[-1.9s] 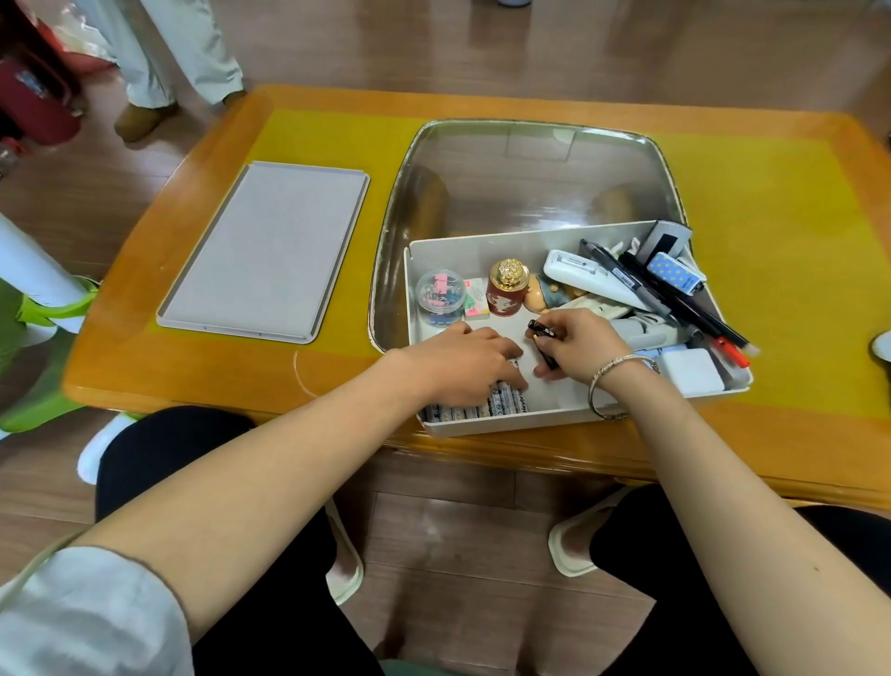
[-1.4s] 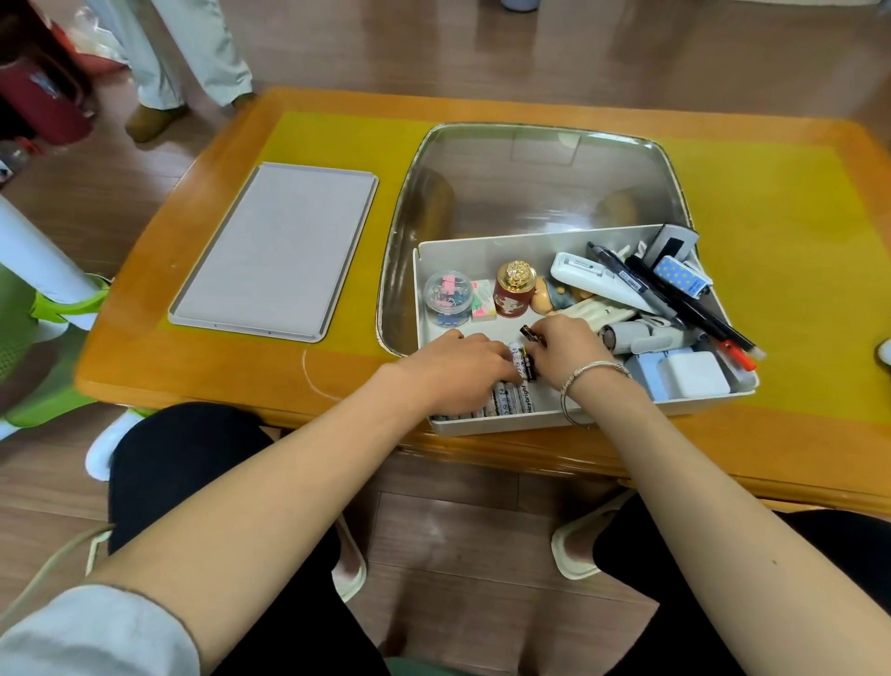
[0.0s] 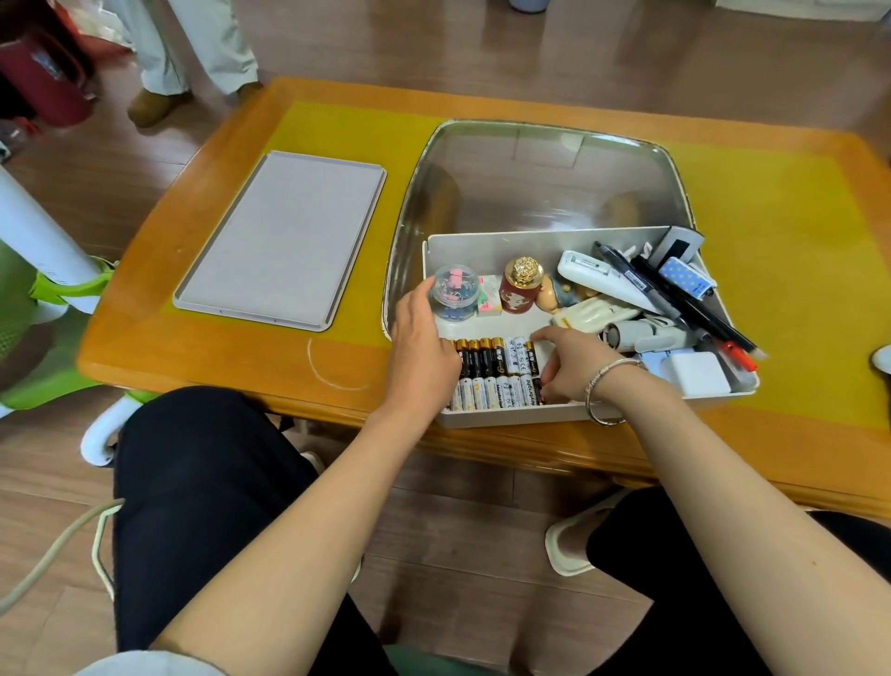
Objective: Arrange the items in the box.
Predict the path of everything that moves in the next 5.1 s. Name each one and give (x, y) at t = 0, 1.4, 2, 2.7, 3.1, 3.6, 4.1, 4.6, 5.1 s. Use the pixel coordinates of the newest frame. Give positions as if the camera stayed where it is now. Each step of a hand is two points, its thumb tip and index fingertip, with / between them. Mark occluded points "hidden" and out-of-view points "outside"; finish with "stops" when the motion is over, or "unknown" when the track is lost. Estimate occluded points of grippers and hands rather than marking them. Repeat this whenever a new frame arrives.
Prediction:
gray and black click pen: (628, 270) (628, 270) (625, 266) (628, 246) (526, 311) (497, 317) (503, 318) (477, 331) (481, 332)
left hand: (442, 339)/(431, 274) (445, 338)/(420, 269) (440, 334)/(421, 265) (441, 335)/(422, 266) (489, 321)/(488, 272) (468, 310)/(466, 290) (500, 328)/(500, 304) (552, 371)/(483, 340) (550, 369)/(492, 329)
right hand: (542, 393)/(531, 335) (535, 344)/(529, 307) (646, 286)/(666, 282) (640, 267)/(645, 277) (546, 323)/(544, 309) (529, 325)/(526, 310) (515, 325)/(516, 319) (510, 323)/(512, 320) (518, 327)/(505, 326)

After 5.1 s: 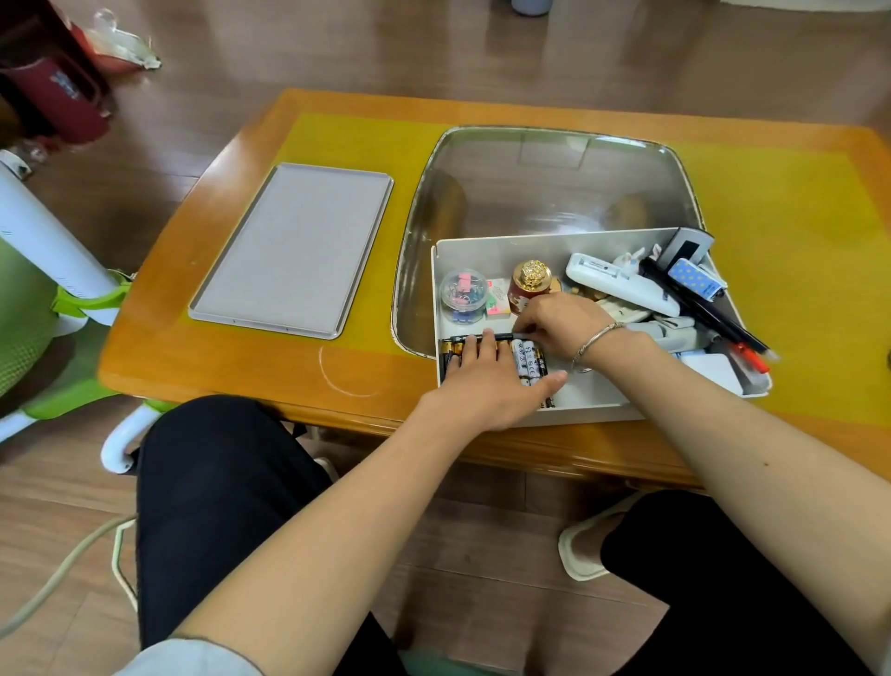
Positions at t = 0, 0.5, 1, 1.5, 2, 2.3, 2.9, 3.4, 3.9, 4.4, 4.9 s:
gray and black click pen: (490, 337) (503, 338) (540, 354) stops
slim black pen: (688, 295) (688, 295) (688, 295) (689, 295) (692, 298) (695, 277) (620, 346) (557, 369) (537, 402) stops
black pen with gray grip: hidden hidden hidden hidden hidden hidden hidden (718, 320) (725, 320) (759, 309) (716, 281)
left hand: (560, 374)/(501, 335) (533, 364)/(498, 322) (530, 365)/(497, 322) (527, 368)/(502, 322) (525, 369)/(503, 326) (525, 370)/(503, 326) (561, 330)/(556, 333) (500, 363)/(522, 345) (560, 360)/(561, 305) (609, 346)/(609, 290) (659, 294)/(663, 260)
right hand: (527, 332)/(514, 331) (539, 333)/(519, 330) (586, 297)/(580, 292) (694, 310)/(718, 304) (704, 322)/(715, 306) (706, 300)/(719, 297) (651, 340)/(666, 318) (710, 336)/(722, 333) (713, 323)/(717, 314) (763, 293)/(759, 293) (740, 249)/(732, 252)

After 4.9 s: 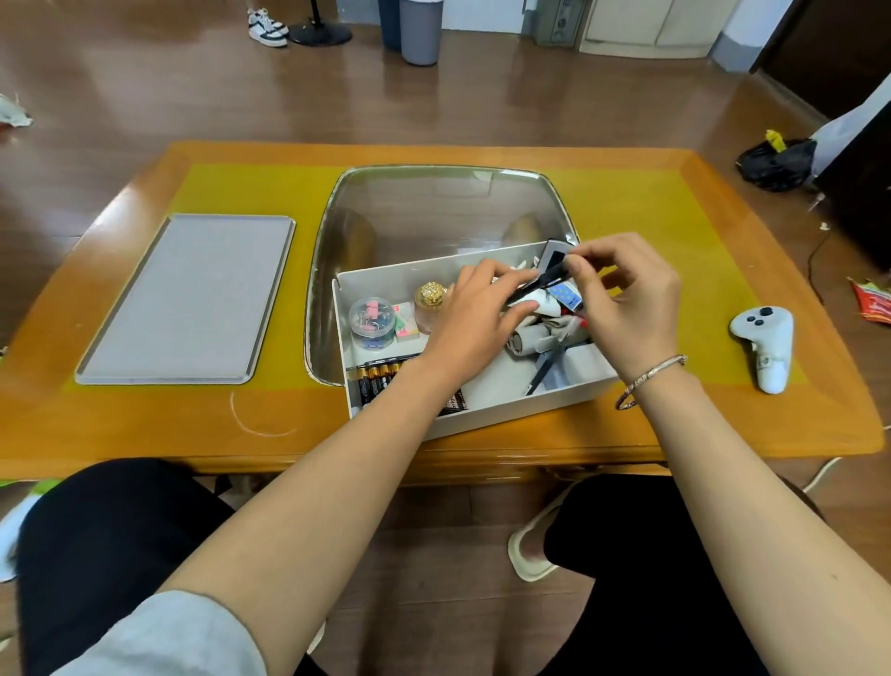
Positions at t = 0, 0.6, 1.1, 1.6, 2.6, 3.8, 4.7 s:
black pen with gray grip: (543, 280) (378, 315) (380, 345) (392, 346) (408, 349) stops
black pen with clear cap: (550, 358) (550, 358) (550, 358) (550, 358) (533, 363) (400, 326) (387, 345)
left hand: (531, 298)/(530, 269) (413, 314)/(406, 312) (444, 384)/(417, 371) (431, 371)/(409, 346) (427, 376)/(410, 343) (418, 318)/(407, 311) (425, 385)/(406, 364)
right hand: (576, 253)/(572, 256) (439, 342)/(437, 331) (436, 335)/(437, 334) (437, 337)/(426, 337) (572, 331)/(550, 326) (440, 309)/(435, 285) (429, 334)/(425, 328)

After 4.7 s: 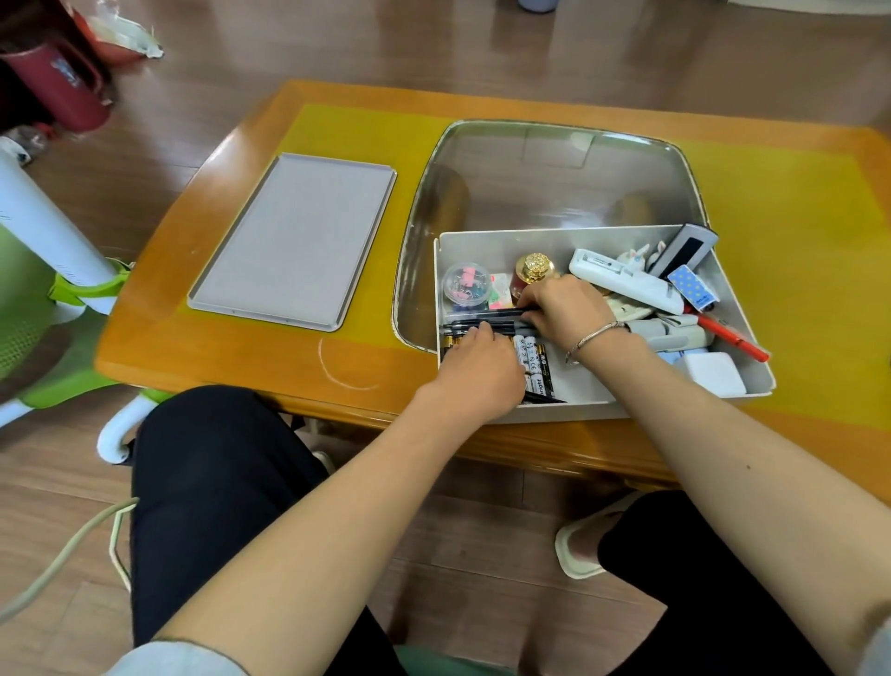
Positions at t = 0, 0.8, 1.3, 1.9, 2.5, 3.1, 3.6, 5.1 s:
slim black pen: (537, 399) (537, 399) (537, 399) (510, 393) (497, 326) (476, 318) (479, 316) (550, 332)
black pen with clear cap: (484, 318) (502, 317) (513, 319) (516, 319) hidden hidden hidden hidden
red pen: (731, 337) (731, 337) (731, 337) (731, 337) (731, 337) (731, 337) (731, 337) (698, 310)
light gray storage box: (594, 325) (594, 325) (594, 325) (594, 325) (588, 331) (581, 334) stops
left hand: (515, 366)/(496, 340) (515, 357)/(489, 307) (505, 361)/(495, 307) (466, 331)/(479, 261) (439, 335)/(429, 287) (434, 323)/(420, 267) (440, 334)/(417, 262) (621, 335)/(623, 305)
right hand: (524, 311)/(520, 304) (531, 306)/(526, 307) (534, 320)/(519, 313) (537, 401)/(543, 394) (537, 337)/(538, 329) (519, 318)/(517, 311) (526, 310)/(515, 306) (676, 305)/(695, 293)

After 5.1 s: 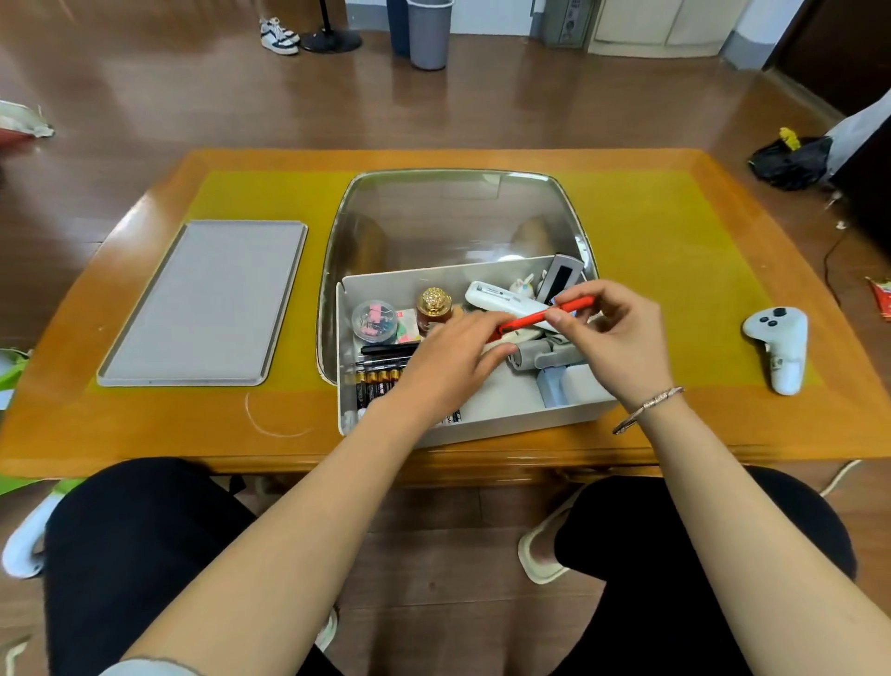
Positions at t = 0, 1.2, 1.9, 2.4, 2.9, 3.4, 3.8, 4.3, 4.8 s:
red pen: (546, 314) (421, 326) (393, 326) (426, 349) (390, 355) stops
pale pink pen: hidden hidden (459, 330) (472, 337) (445, 340) (446, 342) (458, 322) (496, 311) (469, 341)
left hand: (512, 344)/(512, 318) (410, 345)/(404, 335) (416, 321)/(417, 314) (427, 359)/(417, 312) (442, 387)/(409, 355) (440, 387)/(412, 352) (443, 386)/(409, 351) (438, 383)/(414, 356) (432, 381)/(401, 350)
right hand: (546, 311)/(556, 300) (485, 304)/(484, 292) (429, 349)/(431, 319) (467, 345)/(478, 344) (452, 339)/(459, 336) (441, 350)/(449, 333) (449, 328)/(462, 325) (499, 287)/(499, 308) (487, 340)/(493, 334)

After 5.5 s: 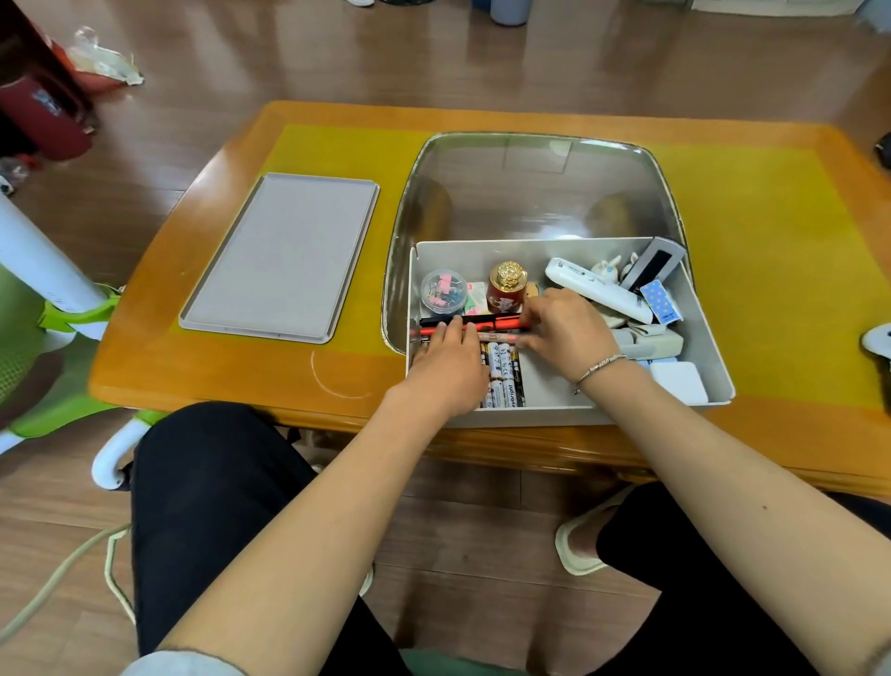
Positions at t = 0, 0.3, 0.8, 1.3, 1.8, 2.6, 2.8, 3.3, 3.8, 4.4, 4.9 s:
red pen: (475, 326) (475, 326) (475, 326) (479, 327) (490, 325) (528, 330) stops
white remote control: (599, 290) (599, 290) (599, 290) (599, 290) (599, 290) (622, 288) (626, 287) (625, 282) (655, 256) (639, 324) (545, 298)
left hand: (484, 362)/(468, 313) (485, 366)/(468, 333) (479, 367)/(459, 335) (480, 359)/(460, 322) (456, 331)/(464, 310) (504, 340)/(510, 321) (537, 388)/(535, 356) (537, 362)/(532, 343) (490, 342)/(490, 314) (536, 333)/(534, 312) (486, 326)/(478, 303)
right hand: (514, 340)/(527, 323) (510, 334)/(519, 330) (510, 329)/(520, 314) (516, 330)/(519, 316) (515, 323)/(517, 312) (609, 308)/(618, 284) (604, 305)/(617, 288) (609, 307)/(614, 281) (631, 282)/(635, 273) (619, 324)/(627, 289) (561, 351)/(556, 309)

